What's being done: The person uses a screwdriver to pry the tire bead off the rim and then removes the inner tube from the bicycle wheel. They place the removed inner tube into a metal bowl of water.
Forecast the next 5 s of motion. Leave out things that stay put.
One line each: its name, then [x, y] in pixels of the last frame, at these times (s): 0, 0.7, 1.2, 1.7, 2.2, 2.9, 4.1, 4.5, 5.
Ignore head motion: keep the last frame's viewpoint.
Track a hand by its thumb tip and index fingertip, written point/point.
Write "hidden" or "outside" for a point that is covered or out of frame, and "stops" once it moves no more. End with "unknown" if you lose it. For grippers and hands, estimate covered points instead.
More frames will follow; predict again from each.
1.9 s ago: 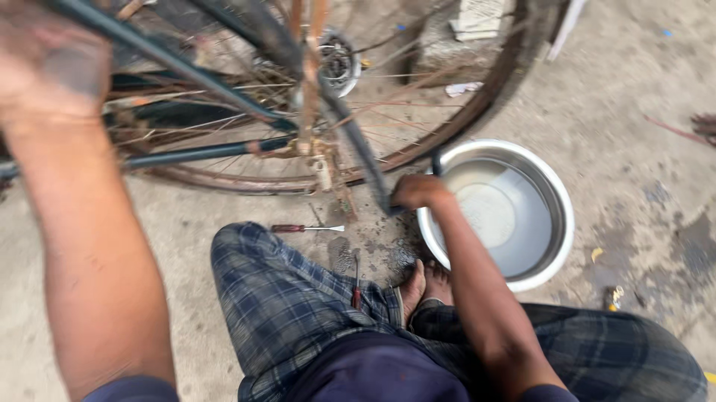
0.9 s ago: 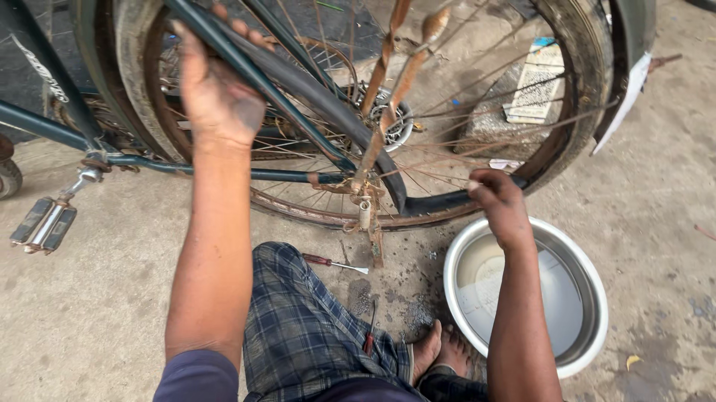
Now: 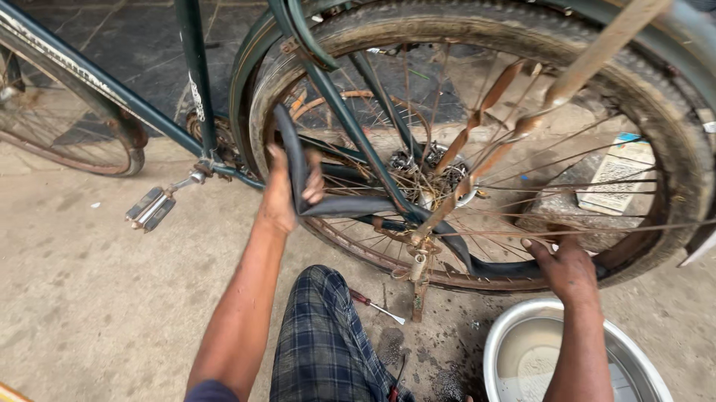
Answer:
black rubber inner tube: [375, 205] [367, 202] [372, 249] [366, 233] [365, 212] [369, 232] [360, 266] [358, 278] [370, 258]
left hand: [275, 148]/[309, 158] [319, 90]/[318, 96] [323, 266]/[322, 262] [269, 126]/[306, 122] [311, 91]/[322, 82] [285, 108]/[290, 126] [307, 230]/[305, 228] [308, 226]/[306, 219] [303, 95]/[313, 96]
right hand: [527, 243]/[559, 234] [532, 250]/[538, 252] [530, 249]/[538, 251] [484, 252]/[473, 258] [461, 251]/[448, 250] [511, 255]/[519, 258] [511, 262]/[534, 270] [499, 258]/[516, 264] [473, 255]/[479, 257]

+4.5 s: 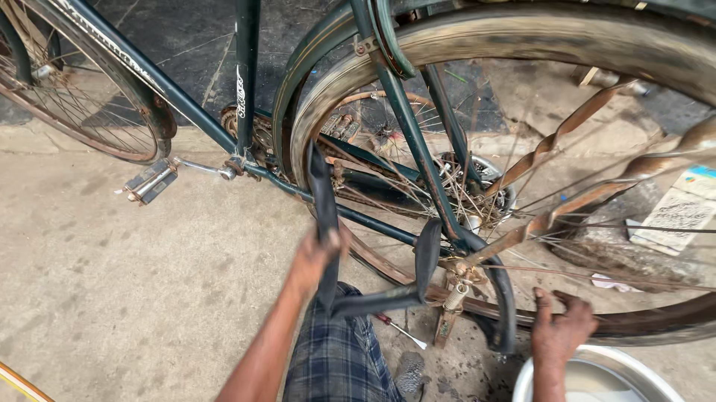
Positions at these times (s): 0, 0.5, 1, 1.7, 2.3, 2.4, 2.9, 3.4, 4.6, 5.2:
black rubber inner tube: [386, 299] [401, 280] [425, 259] [416, 247] [418, 250] [417, 250] [417, 247] [416, 254] [399, 272] [380, 250]
left hand: [338, 239]/[335, 230] [348, 102]/[358, 103] [409, 137]/[359, 108] [332, 155]/[321, 178] [351, 142]/[316, 179] [351, 142]/[315, 179] [341, 156]/[333, 186] [330, 201]/[310, 191] [344, 330]/[345, 317] [387, 343]/[370, 322]
right hand: [539, 290]/[557, 298] [511, 285]/[517, 286] [504, 291]/[509, 283] [608, 277]/[621, 281] outside/[688, 276] outside/[686, 267] [685, 253]/[681, 250] [690, 267]/[708, 231] [678, 260]/[676, 233] [667, 257]/[666, 236]

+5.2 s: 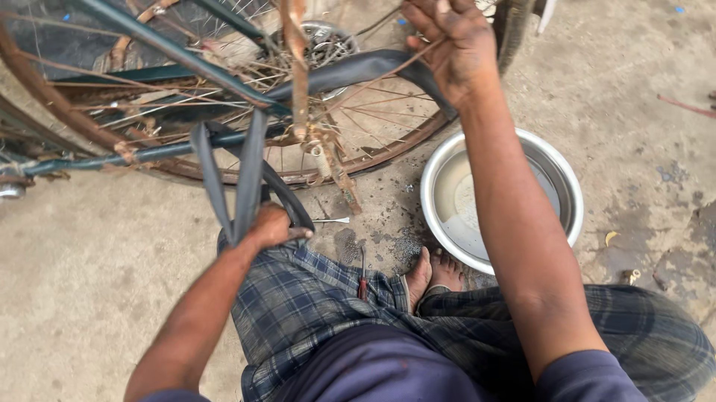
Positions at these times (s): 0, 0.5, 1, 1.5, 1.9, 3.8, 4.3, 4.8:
black rubber inner tube: [252, 162] [237, 164] [226, 175] [217, 127] [269, 223] [365, 157] [408, 176] [387, 175]
left hand: [309, 233]/[286, 228] [270, 210]/[271, 222] [212, 262]/[229, 269] [160, 121]/[116, 91] [185, 81]/[178, 64] [245, 122]/[215, 85] [236, 142]/[204, 108] [378, 222]/[372, 213]
right hand: [441, 6]/outside [433, 16]/outside [445, 12]/[444, 14] [459, 127]/[474, 107] [460, 110]/[431, 137] [510, 85]/[494, 93] [483, 236]/[477, 247] [502, 234]/[512, 204]

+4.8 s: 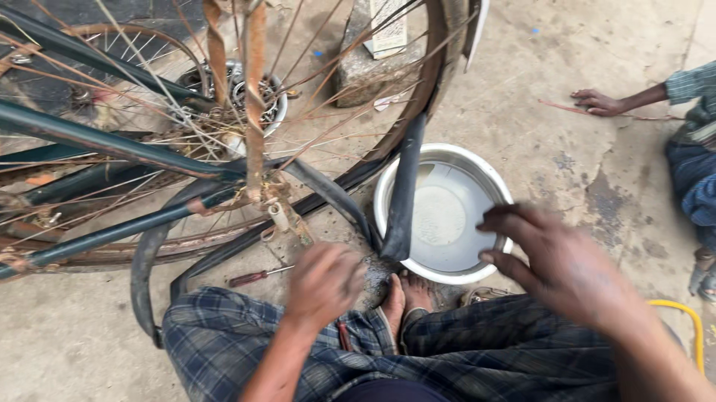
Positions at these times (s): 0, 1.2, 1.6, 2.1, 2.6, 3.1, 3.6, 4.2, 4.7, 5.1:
black rubber inner tube: [336, 199] [336, 199] [336, 199] [336, 199] [336, 199] [406, 191] [414, 188] [410, 190] [415, 185] [415, 186]
rusty bicycle rear wheel with tire: [229, 117] [205, 154] [201, 154] [204, 149] [228, 135] [234, 150] [240, 145] [230, 140] stops
left hand: [353, 267]/[345, 258] [393, 136]/[382, 122] [390, 137]/[380, 121] [386, 130]/[382, 127] [397, 130]/[396, 120] [399, 129]/[399, 121] [400, 127]/[396, 122] stops
right hand: [485, 260]/[483, 228] [512, 204]/[507, 171] [510, 209]/[504, 177] [506, 196]/[505, 170] [417, 146]/[422, 121] [409, 132]/[409, 133] [407, 127]/[409, 131] [419, 119]/[414, 122] [411, 118]/[411, 121] [405, 127]/[411, 121]

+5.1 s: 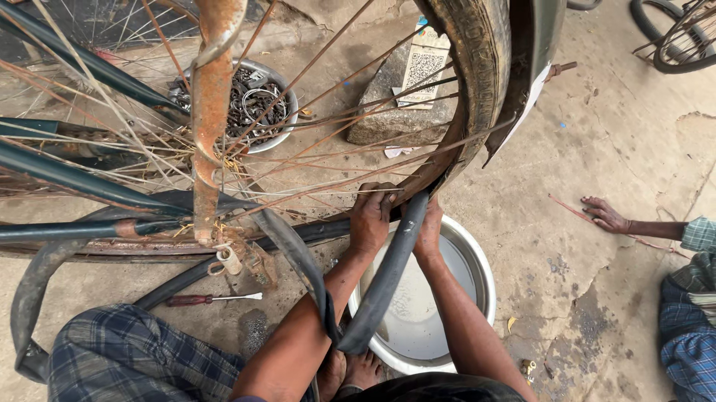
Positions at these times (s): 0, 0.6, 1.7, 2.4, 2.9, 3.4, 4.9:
left hand: [391, 195]/[391, 187] [389, 206]/[388, 189] [391, 199]/[388, 188] [391, 201]/[389, 185] [393, 199]/[384, 182] [392, 198]/[387, 188] [381, 194]/[379, 200]

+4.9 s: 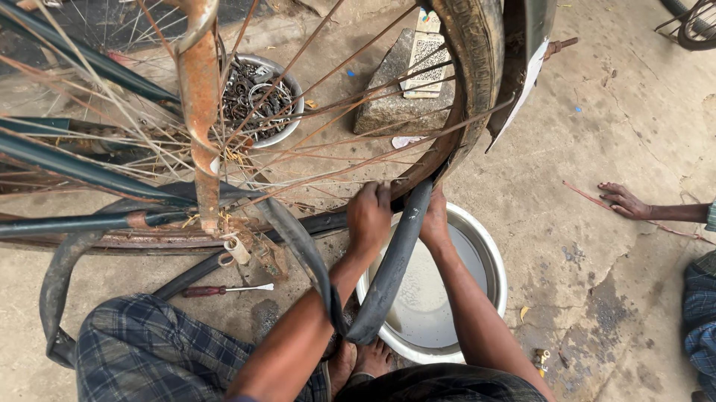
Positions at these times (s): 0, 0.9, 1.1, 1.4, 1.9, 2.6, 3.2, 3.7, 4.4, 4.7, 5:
black rubber inner tube: [394, 262] [393, 267] [376, 266] [384, 321] [376, 281] [354, 318] [385, 279] [265, 279] [325, 266] [325, 254] [326, 255]
rusty bicycle rear wheel with tire: [213, 145] [214, 149] [215, 147] [219, 147] [223, 147] [336, 268] stops
left hand: [387, 183]/[386, 189] [399, 200]/[396, 201] [394, 192]/[394, 188] [397, 195]/[400, 184] [397, 194]/[399, 182] [424, 281]/[420, 259] [312, 366]/[314, 362] [216, 272]/[241, 278] [250, 283]/[267, 290] [245, 282]/[265, 284] [251, 285]/[268, 287]
right hand: [406, 189]/[418, 171] [420, 202]/[406, 208] [408, 200]/[400, 214] [403, 281]/[408, 296] [417, 248]/[406, 241] [425, 382]/[419, 367] [407, 399]/[403, 390] outside outside outside outside

